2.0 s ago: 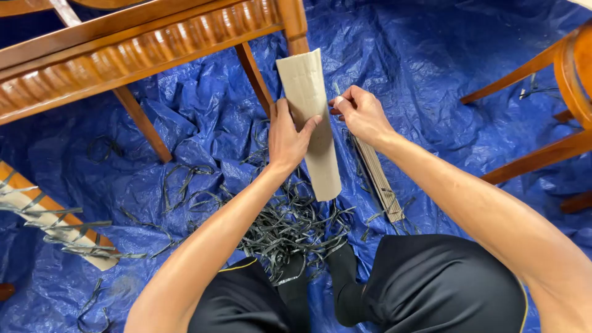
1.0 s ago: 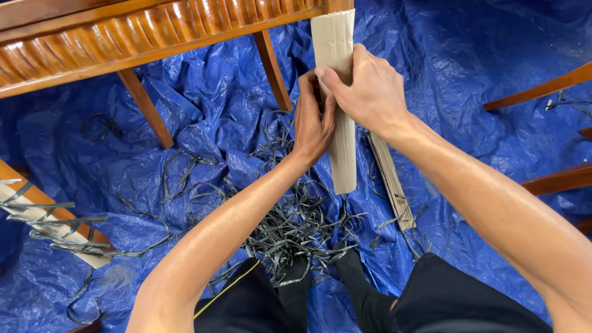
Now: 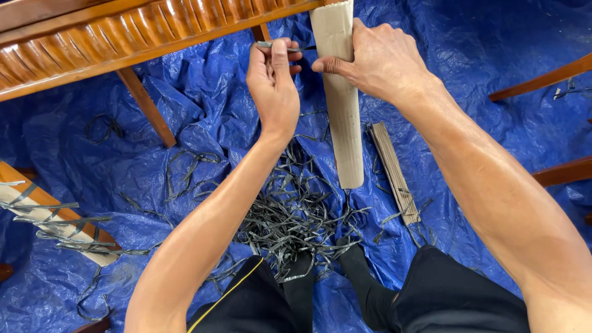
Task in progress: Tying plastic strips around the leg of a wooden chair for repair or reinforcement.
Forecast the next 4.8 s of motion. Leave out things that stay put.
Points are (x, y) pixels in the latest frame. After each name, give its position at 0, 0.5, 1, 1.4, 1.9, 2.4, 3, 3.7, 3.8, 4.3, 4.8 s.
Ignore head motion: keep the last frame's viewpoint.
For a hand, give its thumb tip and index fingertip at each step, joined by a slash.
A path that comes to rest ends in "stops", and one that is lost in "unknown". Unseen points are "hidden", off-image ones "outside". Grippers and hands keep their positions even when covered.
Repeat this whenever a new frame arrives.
curved cardboard sleeve: (341, 98) (345, 101) (343, 101) (347, 107) (349, 106) (346, 106) (348, 101) (348, 122) (349, 124) (345, 111) (348, 102)
gray plastic strip: (287, 48) (316, 59) (361, 63) (335, 55) (346, 31) (343, 47) (350, 60) (343, 47) (345, 50) (345, 39) (348, 33)
left hand: (280, 44)/(290, 45) (321, 59)/(324, 60) (318, 76)/(319, 67) (335, 77)/(333, 75) (345, 53)/(342, 49) (323, 27)/(332, 19) (337, 31)/(345, 60) (325, 48)/(331, 53) (325, 48)/(331, 53) (329, 45)/(334, 46) (329, 37)/(331, 39)
right hand: (316, 70)/(359, 39) (334, 59)/(362, 27) (378, 69)/(348, 56) (343, 63)/(344, 56) (349, 36)/(349, 30) (345, 43)/(341, 48) (345, 45)/(350, 42) (349, 52)/(350, 41) (350, 62)/(380, 26) (340, 68)/(357, 32) (354, 34)/outside

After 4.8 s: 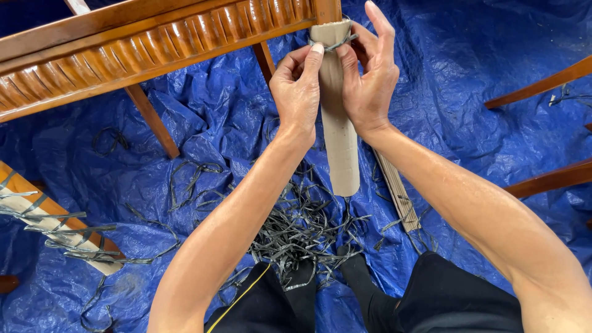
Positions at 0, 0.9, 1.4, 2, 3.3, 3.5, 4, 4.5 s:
gray plastic strip: (334, 45) (329, 41) (330, 39) (338, 26) (334, 60) (337, 56) (324, 50) (323, 52)
left hand: (316, 49)/(318, 52) (312, 49)/(314, 51) (314, 52)/(308, 55) (324, 62)/(314, 52) (315, 60)/(313, 76) (317, 58)/(304, 75) (329, 67)/(322, 73) (305, 43)/(303, 44)
right hand: (338, 46)/(370, 11) (332, 45)/(343, 27) (332, 40)/(349, 15) (350, 28)/(352, 36) (346, 53)/(347, 50) (342, 54)/(344, 52) (333, 58)/(330, 51) (322, 48)/(310, 46)

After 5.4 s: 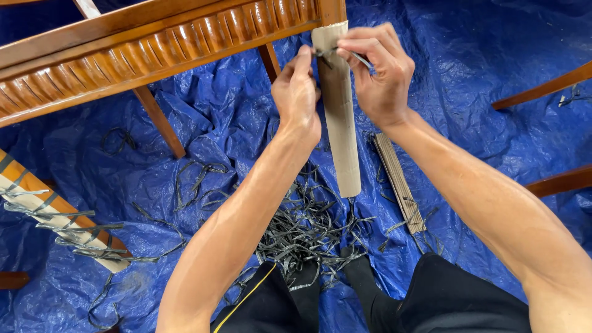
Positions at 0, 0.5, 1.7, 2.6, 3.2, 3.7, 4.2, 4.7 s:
left hand: (305, 49)/(314, 60) (313, 51)/(318, 66) (320, 54)/(302, 73) (318, 60)/(316, 50) (329, 57)/(322, 50) (323, 56)/(310, 42) (331, 64)/(323, 54) (328, 65)/(321, 59)
right hand: (336, 52)/(340, 47) (378, 23)/(354, 46) (340, 44)/(339, 44) (328, 44)/(329, 47) (338, 57)/(336, 48) (338, 50)/(336, 37) (337, 49)/(334, 34) (331, 51)/(335, 41)

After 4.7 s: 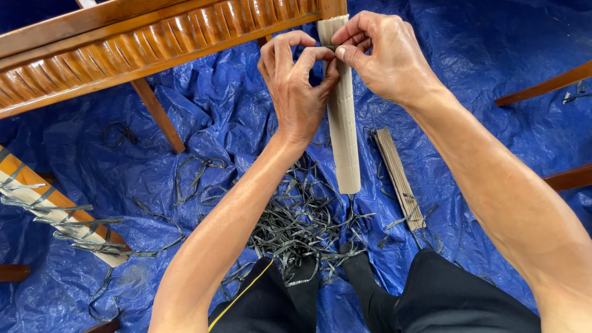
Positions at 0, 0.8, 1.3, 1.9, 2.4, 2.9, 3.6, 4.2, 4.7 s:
gray plastic strip: (331, 48) (337, 54) hidden hidden (355, 49) stops
gray plastic strip: hidden (407, 221) (407, 221) (427, 216) hidden hidden (385, 98) (359, 71) (358, 76)
left hand: (335, 64)/(328, 58) (326, 67)/(320, 63) (314, 104)/(305, 95) (305, 152)/(302, 142) (331, 93)/(335, 70) (337, 85)/(342, 81) (321, 88)/(315, 89) (357, 103)/(346, 99) (370, 87)/(363, 81)
right hand: (338, 50)/(342, 40) (344, 41)/(351, 42) (403, 123)/(407, 127) (425, 208)/(427, 207) (366, 101)/(367, 99) (347, 78)/(342, 64) (379, 93)/(367, 78) (357, 69)/(363, 69) (350, 90)/(349, 82)

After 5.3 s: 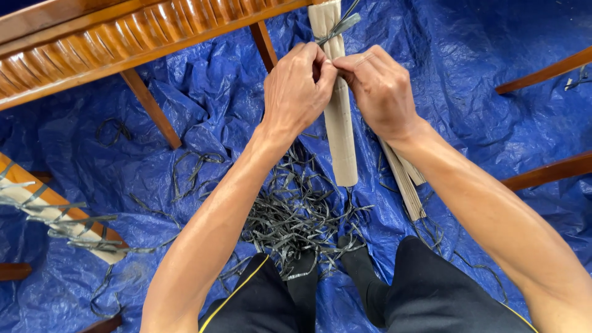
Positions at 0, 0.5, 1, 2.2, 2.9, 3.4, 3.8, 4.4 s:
left hand: (327, 63)/(321, 66) (329, 66)/(332, 69) (302, 58)/(305, 64) (303, 57)/(305, 63) (336, 68)/(328, 65) (325, 82)/(320, 77) (332, 75)/(328, 67) (332, 74)/(328, 64)
right hand: (341, 74)/(336, 64) (340, 73)/(351, 71) (365, 58)/(373, 63) (345, 58)/(348, 55) (339, 83)/(340, 75) (335, 63)/(342, 70) (341, 59)/(348, 60) (339, 69)/(342, 63)

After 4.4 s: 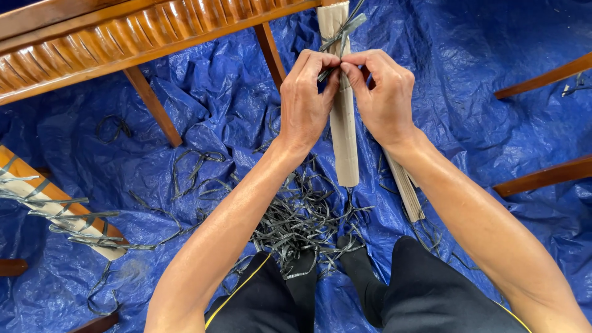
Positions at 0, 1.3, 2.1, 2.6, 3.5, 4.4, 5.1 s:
gray plastic strip: hidden hidden hidden (404, 163) (374, 72) (373, 74) (356, 101)
left hand: (337, 71)/(333, 61) (338, 76)/(328, 75) (335, 78)/(328, 76) (317, 94)/(312, 90) (331, 83)/(329, 62) (330, 85)/(324, 99) (354, 106)/(358, 90)
right hand: (344, 66)/(347, 60) (342, 67)/(346, 64) (361, 51)/(360, 54) (410, 155)/(402, 157) (374, 73)/(375, 77) (377, 68)/(377, 74) (361, 103)/(364, 101)

